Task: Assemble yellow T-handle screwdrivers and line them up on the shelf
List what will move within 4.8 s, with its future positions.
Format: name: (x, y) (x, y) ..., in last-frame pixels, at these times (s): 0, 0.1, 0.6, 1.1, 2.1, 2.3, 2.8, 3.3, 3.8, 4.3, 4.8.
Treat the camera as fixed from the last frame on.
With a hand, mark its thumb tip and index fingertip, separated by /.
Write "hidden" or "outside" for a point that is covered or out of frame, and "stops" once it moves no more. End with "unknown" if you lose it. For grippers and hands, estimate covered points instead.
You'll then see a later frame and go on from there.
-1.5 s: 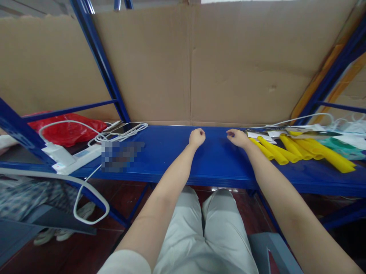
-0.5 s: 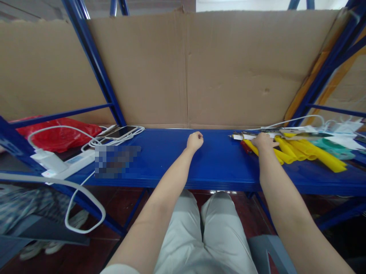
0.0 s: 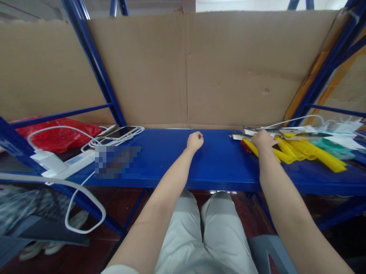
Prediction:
yellow T-shaped plastic handle: (279, 154) (279, 153) (232, 127) (222, 134) (218, 145) (217, 144) (210, 142) (201, 137) (195, 134) (195, 137) (196, 143)
black and white packaging card: (250, 132) (251, 128) (224, 123) (213, 129) (208, 130) (206, 130) (205, 132) (208, 140) (209, 143) (217, 142) (216, 140)
left hand: (199, 138)/(204, 137) (200, 138)/(204, 137) (205, 137)/(209, 132) (204, 135)/(209, 134) (203, 125)/(207, 129) (199, 124)/(203, 128) (189, 125)/(196, 126) unknown
right hand: (252, 137)/(257, 134) (253, 133)/(257, 130) (229, 129)/(228, 124) (218, 134)/(217, 129) (214, 137)/(216, 126) (215, 136)/(216, 128) (214, 135)/(214, 134) (216, 133)/(217, 134) (215, 133)/(216, 136) (220, 127)/(221, 133) (225, 135)/(225, 131)

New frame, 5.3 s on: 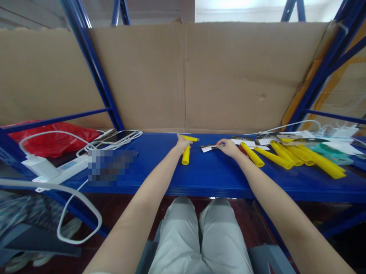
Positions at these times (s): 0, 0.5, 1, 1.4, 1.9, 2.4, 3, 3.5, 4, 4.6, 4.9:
black and white packaging card: (209, 148) (208, 146) (216, 130) (225, 134) (224, 134) (223, 133) (227, 134) stops
yellow T-shaped handle with card: (250, 153) (250, 153) (250, 153) (250, 153) (250, 153) (250, 153) (253, 155) (276, 155) stops
left hand: (192, 143)/(177, 133) (193, 142)/(190, 141) (191, 143)/(193, 142) (192, 143)/(193, 142) (195, 145)/(192, 140) (197, 147)/(192, 138) (193, 143)/(194, 141) stops
right hand: (217, 145)/(216, 146) (215, 147)/(214, 146) (222, 129)/(222, 129) (231, 133)/(231, 133) (230, 133)/(231, 130) (227, 132)/(225, 132) (241, 145)/(245, 139) (251, 141)/(254, 141) unknown

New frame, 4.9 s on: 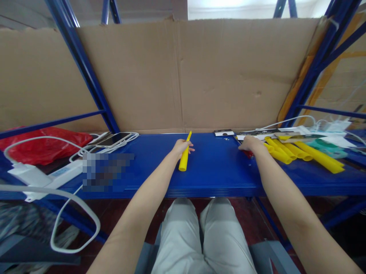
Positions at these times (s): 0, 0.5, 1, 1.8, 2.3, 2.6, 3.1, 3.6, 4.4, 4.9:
red-handled screwdriver: (245, 148) (243, 138) (240, 118) (241, 134) (238, 131) (230, 134) (219, 138) stops
left hand: (191, 143)/(191, 141) (191, 143)/(191, 141) (190, 142)/(190, 140) (189, 142)/(189, 140) (189, 142)/(189, 140) (187, 141)/(188, 139) (183, 142)/(186, 139) (186, 143)/(189, 141) stops
right hand: (240, 148)/(244, 143) (239, 136)/(245, 131) (244, 125)/(249, 116) (237, 137)/(237, 138) (236, 136)/(236, 135) (235, 138)/(234, 135) (225, 138)/(222, 136) stops

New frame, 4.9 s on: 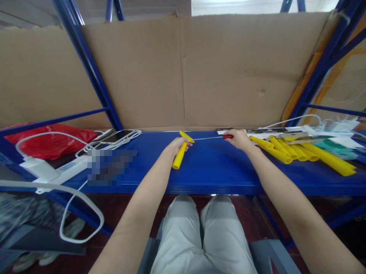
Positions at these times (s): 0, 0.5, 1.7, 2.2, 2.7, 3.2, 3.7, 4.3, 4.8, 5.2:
right hand: (225, 137)/(222, 136) (226, 137)/(223, 137) (225, 140)/(224, 140) (226, 139)/(224, 139) (228, 138)/(227, 137) (226, 144)/(225, 143) (225, 144)/(225, 144) stops

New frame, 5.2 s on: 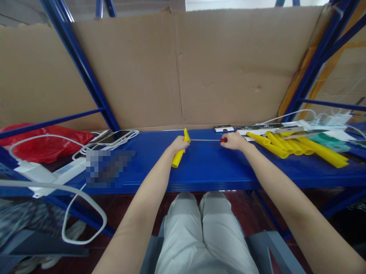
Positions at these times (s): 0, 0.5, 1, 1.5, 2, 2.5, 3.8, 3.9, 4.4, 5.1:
red-handled screwdriver: (216, 140) (216, 141) (217, 142) (216, 142) (216, 142) (216, 142) (217, 142) (217, 142) (217, 142) (211, 147)
right hand: (223, 142)/(223, 143) (224, 141)/(222, 140) (223, 142)/(222, 140) (224, 142)/(223, 139) (224, 142)/(223, 140) (224, 142)/(223, 141) (224, 143)/(223, 143) (224, 143)/(223, 140) (226, 142)/(225, 139) (215, 149)/(215, 147)

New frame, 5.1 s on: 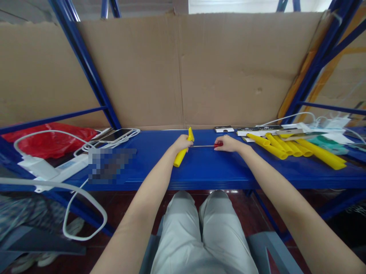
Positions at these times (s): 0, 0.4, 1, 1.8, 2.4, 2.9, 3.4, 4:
yellow T-shaped plastic handle: (184, 150) (188, 151) (192, 151) (192, 151) (190, 151) (190, 151) (190, 149) (215, 138)
left hand: (191, 145)/(192, 143) (196, 147)/(196, 146) (202, 148)/(201, 146) (201, 148)/(201, 147) (199, 148)/(199, 147) (199, 147)/(199, 146) (199, 144)/(199, 143) (219, 128)/(223, 132)
right hand: (215, 149)/(215, 147) (205, 144)/(203, 142) (205, 143)/(205, 144) (206, 143)/(206, 145) (222, 135)/(221, 136) (229, 138)/(229, 138) (233, 136)/(230, 136) (232, 136)/(229, 137)

